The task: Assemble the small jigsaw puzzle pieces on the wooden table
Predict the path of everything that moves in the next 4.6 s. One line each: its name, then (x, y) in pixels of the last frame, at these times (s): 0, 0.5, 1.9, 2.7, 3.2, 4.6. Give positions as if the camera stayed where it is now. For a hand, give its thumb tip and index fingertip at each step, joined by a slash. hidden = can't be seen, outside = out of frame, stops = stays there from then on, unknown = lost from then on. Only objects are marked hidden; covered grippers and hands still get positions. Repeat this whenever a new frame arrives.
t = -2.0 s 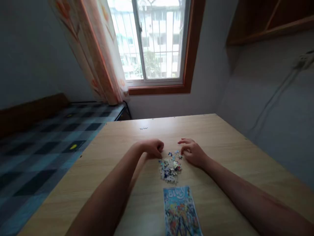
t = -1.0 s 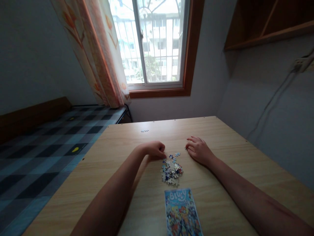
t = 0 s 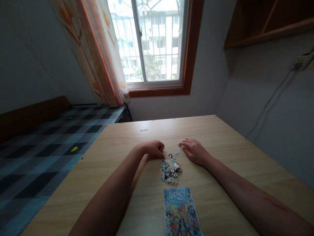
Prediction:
small light blue puzzle piece: (163, 160) (157, 145) (134, 133) (138, 130) stops
left hand: (163, 159)/(158, 153) (155, 145)/(158, 145) (134, 134)/(134, 134) (137, 131)/(138, 132) stops

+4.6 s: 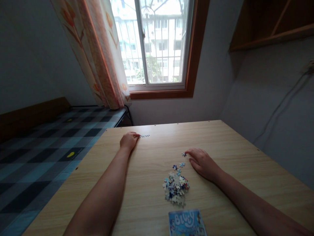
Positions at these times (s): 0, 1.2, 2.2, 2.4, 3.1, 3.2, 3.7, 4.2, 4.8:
small dark multicolored puzzle piece: (184, 155) (182, 154) (132, 139) (135, 138) stops
left hand: (139, 136)/(140, 136) (181, 155)/(183, 155) (131, 140)/(131, 140) (133, 138)/(134, 138) (137, 136)/(137, 137) (137, 137)/(137, 137) (136, 136)/(137, 136) (147, 132)/(141, 141) (164, 159)/(155, 158)
right hand: (192, 160)/(185, 154) (191, 159)/(183, 154) (192, 159)/(184, 153) (192, 160)/(185, 154) (192, 160)/(185, 151) (192, 159)/(185, 152) (192, 160)/(185, 151) (190, 166)/(184, 170) (187, 169)/(178, 170)

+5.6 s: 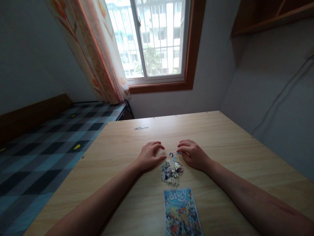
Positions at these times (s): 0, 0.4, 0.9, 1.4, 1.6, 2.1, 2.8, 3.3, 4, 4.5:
small sky blue puzzle piece: (167, 163) (166, 162) (163, 162) (148, 147) (148, 147) (148, 147) (146, 144) (160, 154) (162, 161) (162, 161)
left hand: (165, 156)/(164, 150) (163, 170)/(166, 164) (162, 163)/(161, 163) (145, 143)/(144, 146) (140, 139)/(141, 142) (148, 146)/(147, 147) (145, 144)/(146, 145) (159, 155)/(159, 156) (160, 167)/(162, 168) (157, 170)/(160, 170)

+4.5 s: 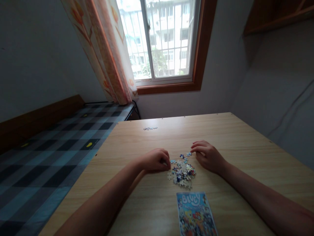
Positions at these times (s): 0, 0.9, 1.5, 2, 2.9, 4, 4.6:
small blue patterned puzzle piece: (170, 170) (162, 174) (156, 162) (149, 145) (137, 132) (141, 130) (141, 130)
left hand: (168, 170)/(171, 170) (159, 176)/(164, 175) (153, 163)/(153, 161) (145, 143)/(147, 142) (136, 133)/(138, 133) (140, 130)/(143, 131) (141, 130)/(142, 130)
right hand: (198, 152)/(191, 155) (198, 152)/(191, 155) (198, 153)/(191, 155) (197, 152)/(191, 155) (197, 151)/(191, 153) (198, 147)/(193, 147) (197, 148)/(192, 148)

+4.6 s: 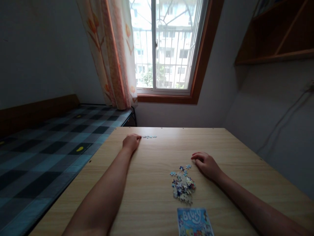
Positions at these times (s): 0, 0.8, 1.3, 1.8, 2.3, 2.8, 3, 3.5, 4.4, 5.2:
small blue and white puzzle piece: hidden hidden hidden hidden hidden hidden (174, 185) (169, 180) (151, 160) (152, 161)
left hand: (140, 138)/(141, 138) (148, 135)/(144, 141) (176, 172)/(166, 168) (174, 176)/(167, 169) (170, 175)/(167, 170) (178, 190)/(168, 181) (176, 191)/(168, 181) (168, 181)/(164, 178) (150, 162)/(149, 161) (151, 162)/(152, 161)
right hand: (197, 160)/(192, 161) (190, 158)/(187, 150) (189, 168)/(186, 164) (194, 184)/(191, 179) (194, 183)/(193, 181) (188, 192)/(185, 195) (187, 197)/(182, 198) (186, 185)/(189, 189) (197, 154)/(196, 155) (196, 154)/(195, 157)

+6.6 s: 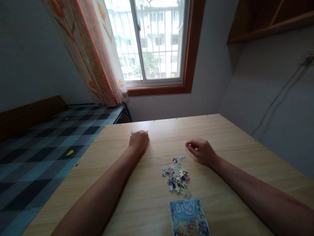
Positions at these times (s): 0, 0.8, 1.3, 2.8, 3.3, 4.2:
small blue and white puzzle piece: (148, 136) (139, 137) (130, 139) stops
left hand: (148, 137)/(146, 140) (146, 140)/(144, 140) (134, 145)/(130, 140) (138, 142)/(130, 137) (139, 141)/(131, 137) (151, 150)/(146, 156)
right hand: (188, 146)/(187, 147) (187, 146)/(187, 148) (187, 146)/(187, 149) (187, 146)/(186, 148) (186, 146)/(185, 148) (181, 156)/(179, 156)

